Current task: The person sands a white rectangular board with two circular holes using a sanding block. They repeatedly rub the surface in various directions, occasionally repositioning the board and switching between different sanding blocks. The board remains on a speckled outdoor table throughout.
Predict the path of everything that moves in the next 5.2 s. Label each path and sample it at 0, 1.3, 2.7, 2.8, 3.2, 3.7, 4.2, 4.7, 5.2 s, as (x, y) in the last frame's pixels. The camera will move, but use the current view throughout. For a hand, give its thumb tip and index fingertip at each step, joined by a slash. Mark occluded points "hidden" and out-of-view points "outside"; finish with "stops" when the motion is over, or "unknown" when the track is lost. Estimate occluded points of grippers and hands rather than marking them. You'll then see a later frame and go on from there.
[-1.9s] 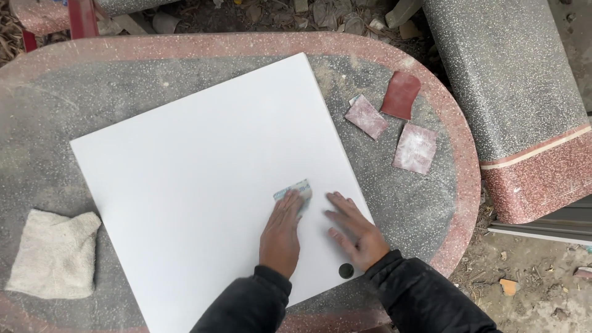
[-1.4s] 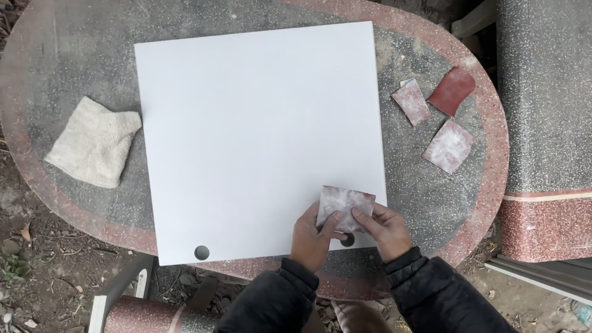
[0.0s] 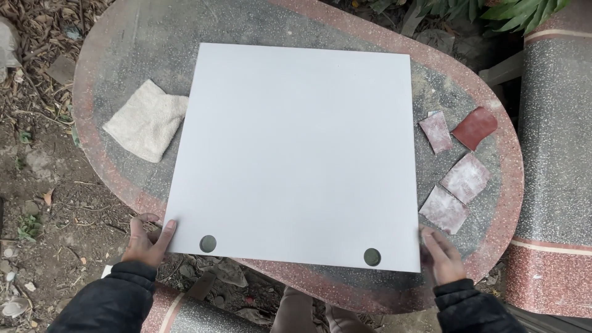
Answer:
white rectangular board: (296, 153) (261, 65) (287, 176) stops
sandpaper piece with blue-printed backing: (443, 210) (443, 210) (443, 210) (443, 210) (443, 210) (443, 232) (379, 217) (337, 242) (355, 156)
left hand: (174, 226)/(155, 226) (72, 4)/outside (211, 90)/(194, 60) (202, 104)/(193, 77) (258, 258)/(253, 241) (307, 277)/(303, 263) (262, 223)/(249, 211) (268, 216)/(247, 196) (269, 214)/(250, 195)
right hand: (424, 236)/(418, 230) outside (422, 144)/(440, 148) (485, 167)/(489, 172) (433, 216)/(477, 199) (433, 229)/(444, 223) (369, 230)/(360, 214) (345, 265)/(331, 254) (367, 178)/(353, 166)

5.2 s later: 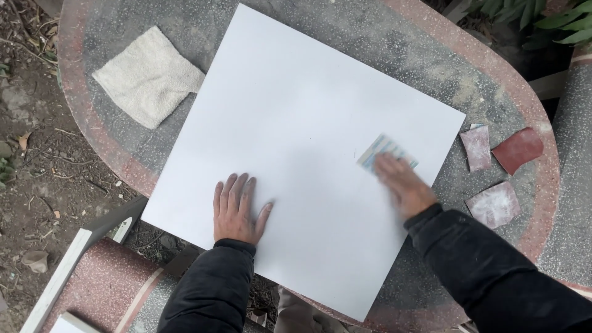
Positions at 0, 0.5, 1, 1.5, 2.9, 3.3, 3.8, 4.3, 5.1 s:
sandpaper piece with blue-printed backing: (386, 158) (412, 172) (380, 294) (412, 211) (438, 141) (413, 216) (448, 155) (424, 187) (440, 166)
left hand: (272, 203)/(254, 180) (286, 218)/(261, 205) (288, 218)/(261, 205) (287, 218)/(262, 206) (284, 216)/(262, 206) stops
right hand: (384, 181)/(372, 165) (399, 186)/(391, 166) (379, 302)/(363, 297) (403, 217)/(391, 208) (402, 157)/(401, 122) (398, 228)/(385, 212) (425, 164)/(421, 144) (401, 201)/(396, 177) (413, 177)/(412, 153)

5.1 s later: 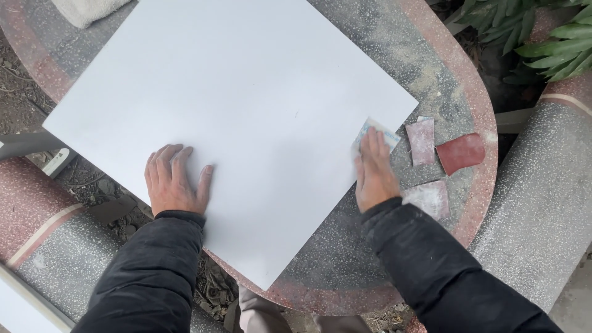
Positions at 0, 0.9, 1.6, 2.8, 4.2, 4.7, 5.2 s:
sandpaper piece with blue-printed backing: (376, 139) (288, 237) (256, 267) (276, 259) (385, 104) (321, 179) (284, 185)
right hand: (358, 157)/(364, 134) (295, 268)/(271, 240) (241, 293)/(239, 268) (281, 281)/(268, 258) (371, 127)/(377, 102) (318, 207)/(309, 183) (293, 206)/(276, 190)

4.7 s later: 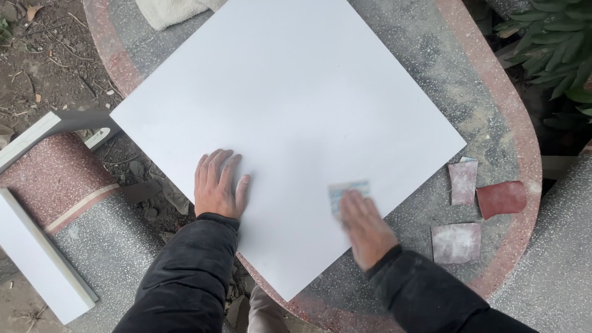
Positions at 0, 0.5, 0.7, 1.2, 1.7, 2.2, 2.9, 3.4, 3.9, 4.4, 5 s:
sandpaper piece with blue-printed backing: (351, 200) (314, 201) (407, 96) (319, 142) (278, 210) (291, 268) (208, 168) (233, 173) (235, 172) (237, 169) (285, 245)
left hand: (249, 175)/(239, 157) (248, 173)/(237, 155) (250, 174)/(240, 156) (250, 176)/(241, 158) (315, 253)/(311, 195) (293, 309)/(313, 268) (231, 167)/(198, 142) (254, 180)/(233, 147) (253, 193)/(244, 155) (249, 191)/(247, 155) (311, 278)/(313, 230)
right hand: (344, 227)/(338, 202) (320, 223)/(306, 205) (385, 114)/(398, 93) (313, 169)/(307, 147) (302, 237)/(290, 225) (333, 222)/(341, 190) (335, 219)/(341, 191) (337, 222)/(342, 193) (335, 220)/(344, 189) (333, 217)/(342, 190) (334, 214)/(341, 188)

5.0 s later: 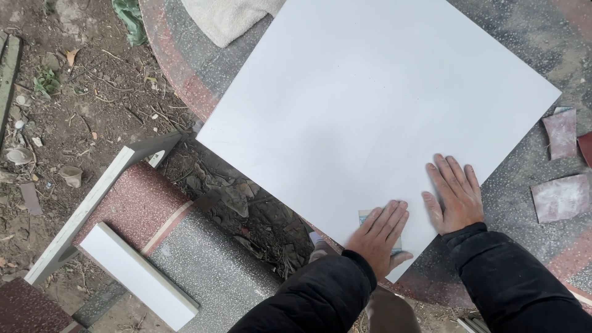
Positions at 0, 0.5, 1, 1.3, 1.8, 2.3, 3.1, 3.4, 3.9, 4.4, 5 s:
sandpaper piece with blue-printed backing: (380, 230) (381, 232) (402, 223) (251, 111) (240, 95) (296, 97) (391, 203) (253, 77) (269, 54) (286, 38) (313, 26)
left hand: (414, 257)/(408, 212) (397, 275)/(412, 227) (428, 264)/(435, 217) (285, 107)/(259, 78) (270, 92)/(245, 62) (322, 112)/(315, 76) (404, 238)/(417, 199) (276, 80)/(254, 48) (295, 59)/(273, 27) (312, 45)/(293, 12) (338, 38)/outside

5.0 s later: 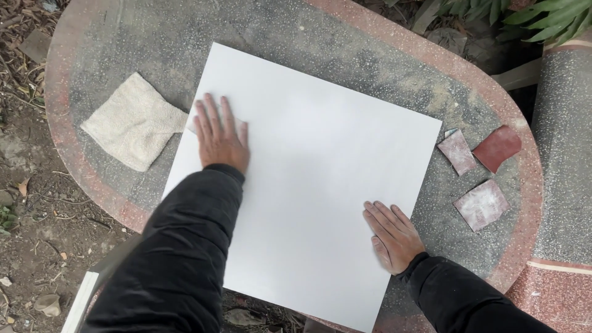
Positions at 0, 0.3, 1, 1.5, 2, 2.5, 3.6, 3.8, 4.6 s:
sandpaper piece with blue-printed backing: (213, 128) (305, 145) (220, 81) (225, 71) (282, 78) (364, 89) (264, 51) (264, 51) (363, 100)
left hand: (245, 122)/(223, 97) (326, 157)/(324, 125) (248, 81)/(222, 57) (253, 74)/(231, 48) (308, 86)/(291, 55) (387, 109)/(380, 69) (419, 126)/(404, 80) (343, 71)/(309, 26) (346, 116)/(366, 96)

